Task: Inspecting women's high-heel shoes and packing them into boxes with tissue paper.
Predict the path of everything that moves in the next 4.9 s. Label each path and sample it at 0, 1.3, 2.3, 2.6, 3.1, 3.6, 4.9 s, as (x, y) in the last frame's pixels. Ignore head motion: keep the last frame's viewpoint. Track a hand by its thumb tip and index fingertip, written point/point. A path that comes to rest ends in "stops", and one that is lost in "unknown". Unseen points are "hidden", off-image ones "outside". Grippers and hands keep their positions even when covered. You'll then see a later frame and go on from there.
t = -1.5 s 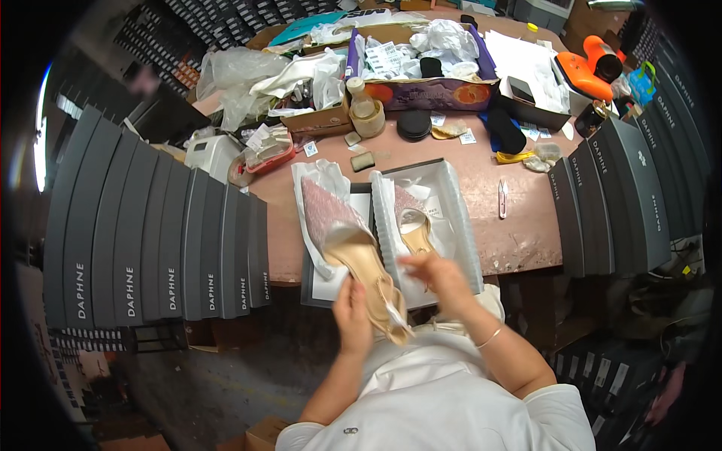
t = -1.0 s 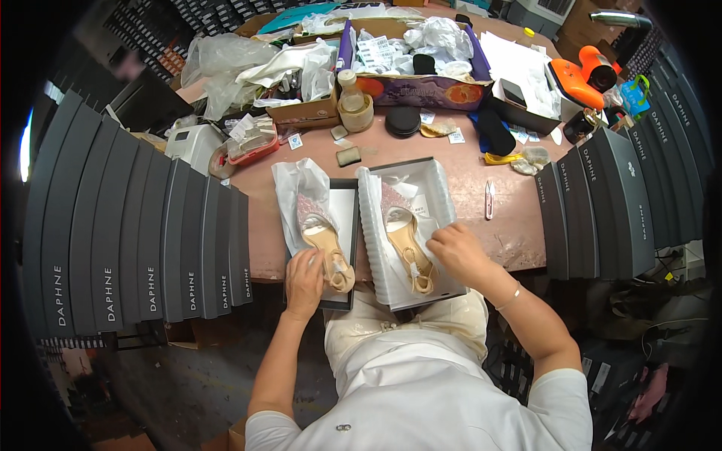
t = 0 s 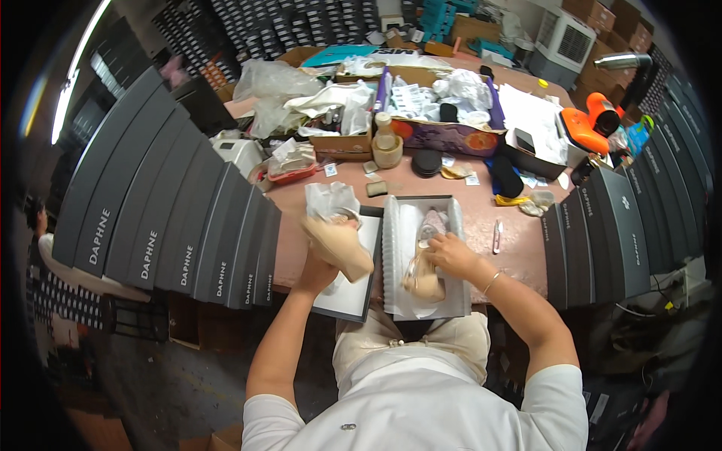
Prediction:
pink glitter high-heel shoe: (426, 257) (416, 262) (416, 274) (417, 273) (411, 278) (409, 272) (410, 272)
white shoe dust bag: (331, 203) (348, 213) stops
left hand: (349, 246)/(355, 228) (410, 297)/(404, 279) (404, 311)/(396, 294) (406, 313)/(397, 298) (396, 310)/(391, 298) (394, 304)/(388, 292) (384, 282)/(396, 272)
right hand: (434, 261)/(431, 257) (406, 292)/(415, 274) (418, 300)/(414, 300) (417, 300)/(414, 298) (411, 321)/(406, 312) (401, 310)/(398, 295) (442, 319)/(429, 313)

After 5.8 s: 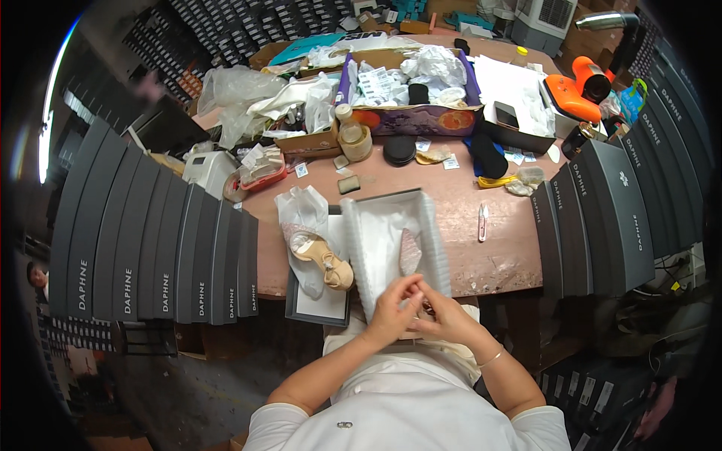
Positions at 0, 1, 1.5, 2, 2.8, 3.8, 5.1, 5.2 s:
pink glitter high-heel shoe: (411, 265) (415, 259) (415, 245) (502, 279) (503, 285) (468, 324) (432, 281) (443, 285)
white shoe dust bag: (389, 242) (389, 242) (397, 250) (401, 254) (409, 226) (413, 259) (404, 295) (423, 299)
left hand: (419, 294)/(418, 275) (410, 273)/(399, 256) (409, 254)/(398, 239) (382, 217)/(384, 210) (401, 170)/(396, 164) (393, 251)/(427, 219) (423, 354)/(444, 351) (417, 354)/(439, 351)
right hand: (411, 326)/(419, 277) (417, 318)/(424, 273) (434, 319)/(452, 251) (488, 319)/(493, 280) (525, 341)/(490, 303) (505, 380)/(455, 313) (427, 280)/(430, 252) (424, 287)/(424, 255)

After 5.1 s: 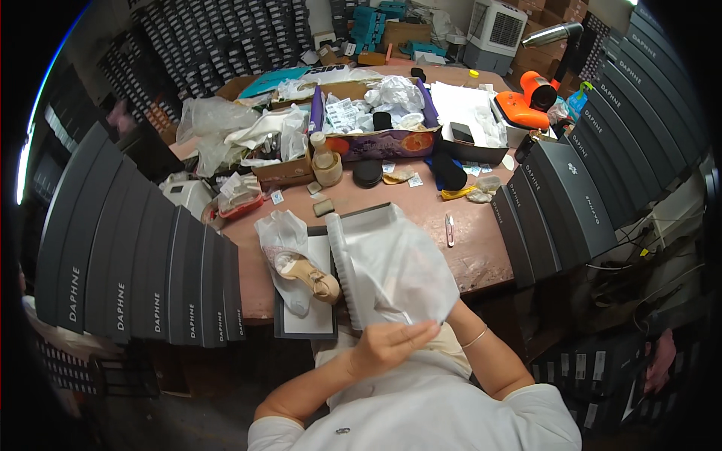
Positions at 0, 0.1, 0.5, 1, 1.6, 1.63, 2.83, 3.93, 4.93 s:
pink glitter high-heel shoe: (302, 272) (302, 272) (302, 272) (302, 272) (302, 272) (302, 272) (302, 272) (296, 264) (398, 293)
pink glitter high-heel shoe: (413, 282) (424, 282) (380, 296) (384, 263) hidden hidden hidden hidden hidden
white shoe dust bag: (283, 241) (283, 241) (283, 241) (283, 241) (283, 241) (283, 241) (283, 241) (283, 241) (336, 212)
white shoe dust bag: (400, 273) (415, 272) (378, 289) (387, 255) (367, 268) (369, 266) hidden hidden hidden
gray shoebox base: (361, 265) (361, 265) (361, 265) (374, 270) (385, 274) (388, 272) (398, 261) stops
white ribbed foam sheet: (347, 271) (347, 271) (347, 271) (350, 273) (353, 276) (356, 276) (418, 228) (425, 248) (425, 248)
left hand: (419, 342)/(439, 332) (413, 344)/(433, 335) (349, 320)/(344, 297) (377, 279)/(371, 264) (360, 312)/(366, 312) (365, 309)/(370, 308) (409, 281)/(402, 265) (253, 226)/(247, 215) (337, 242)/(336, 236)
right hand: (408, 282)/(408, 256) (408, 285)/(403, 259) (379, 295)/(380, 263) (486, 264)/(489, 234) (379, 299)/(381, 281) (384, 297)/(386, 280) (437, 252)/(438, 250) (340, 296)/(317, 262) (468, 317)/(411, 298)

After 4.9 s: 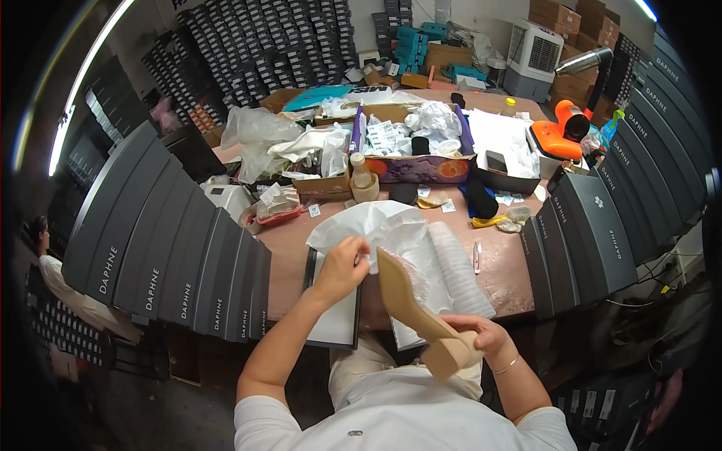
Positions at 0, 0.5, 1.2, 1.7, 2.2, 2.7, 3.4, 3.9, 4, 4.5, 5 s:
pink glitter high-heel shoe: (415, 312) (391, 303) (392, 293) (326, 306) hidden hidden hidden hidden hidden hidden hidden
white shoe dust bag: (367, 231) (346, 252) (387, 276) (331, 304) (413, 267) (412, 267) hidden hidden hidden hidden hidden
gray shoebox base: (431, 288) (431, 288) (431, 288) (431, 288) (431, 288) (431, 288) (415, 294) (517, 243) (585, 222) hidden hidden
gray DAPHNE shoebox lid: (332, 300) (332, 300) (332, 300) (332, 300) (332, 300) (325, 292) (412, 285) (517, 236) (594, 215) hidden hidden
gray shoebox base: (121, 216) (121, 216) (121, 216) (121, 216) (121, 216) (121, 216) (121, 216) (121, 216) (121, 216) (121, 216) (149, 214)
gray DAPHNE shoebox lid: (99, 205) (99, 205) (99, 205) (99, 205) (99, 205) (99, 205) (99, 205) (99, 205) (99, 205) (99, 205) (126, 178)
left hand: (365, 259)/(364, 254) (342, 299)/(352, 274) (401, 352)/(416, 330) (334, 333)/(319, 305) (433, 288)/(414, 274) (350, 319)/(342, 316) (387, 307)/(383, 295) (456, 293)/(455, 259) (495, 317)/(497, 266) (408, 327)/(407, 306) (338, 312)/(338, 286)
right hand: (480, 341)/(429, 318) (448, 308)/(398, 304) (378, 296)/(374, 278) (404, 362)/(388, 331) (428, 315)/(440, 289) (432, 295)/(436, 270) (436, 292)/(440, 282) (552, 261)/(550, 228) (628, 224)/(617, 205) (189, 282)/(125, 274) (188, 232)/(151, 238)

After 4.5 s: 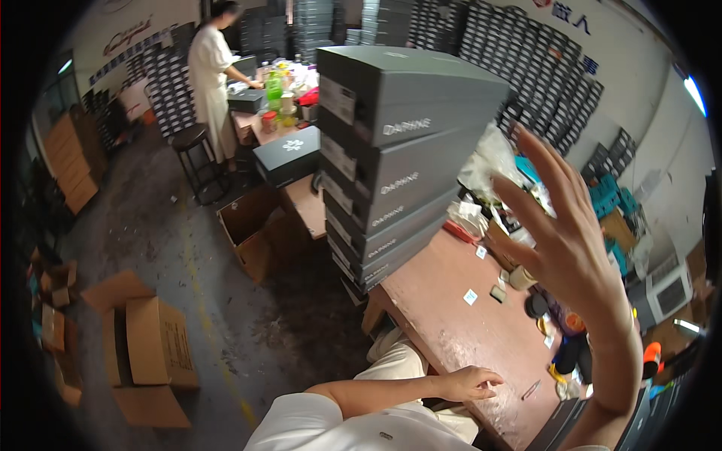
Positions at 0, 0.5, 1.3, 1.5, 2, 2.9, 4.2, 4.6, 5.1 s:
gray shoebox base: (400, 107) (480, 144) (506, 372) (514, 366) stops
gray DAPHNE shoebox lid: (406, 65) (493, 101) (526, 362) (543, 349) (531, 333) stops
white ribbed foam sheet: hidden hidden hidden hidden (536, 360) (587, 339) (587, 339) (578, 353) (545, 363)
shoe wrapped in white bag: hidden hidden hidden hidden hidden (532, 365) (578, 385) stops
small white packets and tags: hidden hidden hidden hidden hidden hidden (487, 356) (491, 359) (499, 369)
left hand: (492, 396)/(501, 382) (484, 346)/(493, 329) (481, 350)/(480, 353) (468, 330)/(466, 321) (451, 361)/(458, 348) (508, 333)/(518, 328) (480, 339)/(485, 341) (484, 345)/(486, 342) (484, 362)/(485, 340)
right hand: (513, 244)/(508, 181) (527, 211)/(524, 185) (515, 395)/(502, 395) (526, 381)/(515, 374) (494, 389)/(502, 382) (492, 369)/(498, 356) (511, 380)/(530, 371) (524, 394)/(524, 390) (473, 426)/(470, 419)

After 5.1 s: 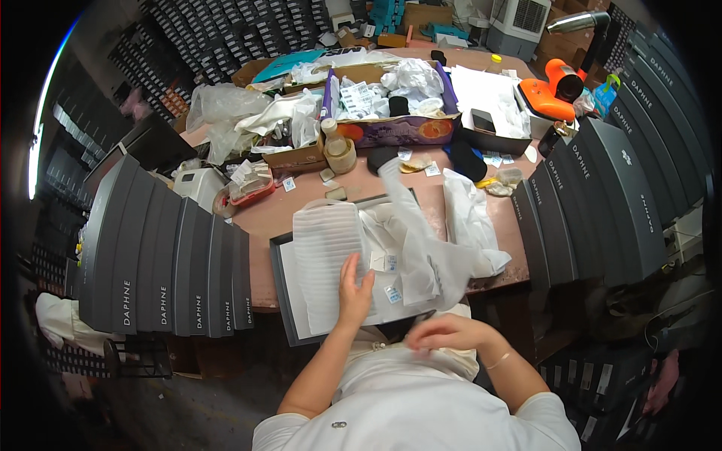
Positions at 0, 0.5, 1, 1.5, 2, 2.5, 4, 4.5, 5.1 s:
gray shoebox base: (395, 259) (390, 259) (381, 256) (367, 260) stops
white ribbed foam sheet: (378, 259) (423, 242) (384, 277) (385, 300) stops
pink glitter high-heel shoe: hidden (385, 241) (385, 241) (375, 231) (344, 225) (365, 246) (358, 282) (348, 286) (349, 290)
white shoe dust bag: (389, 231) (389, 231) (389, 231) (377, 243) (347, 232) (358, 242) (344, 211) stops
left hand: (371, 272)/(354, 253) (366, 262)/(364, 255) (356, 261)/(357, 246) (349, 272)/(346, 257) (354, 245)/(363, 233) (258, 204)/(281, 189) (384, 315)/(380, 304) (360, 304)/(355, 288) (360, 312)/(354, 295)
right hand: (422, 338)/(413, 334) (431, 239)/(442, 208) (421, 232)/(418, 229) (392, 222)/(386, 195) (413, 276)/(406, 275) (424, 261)/(433, 217) (350, 299)/(364, 264) (383, 258)/(392, 241) (356, 279)/(353, 270)

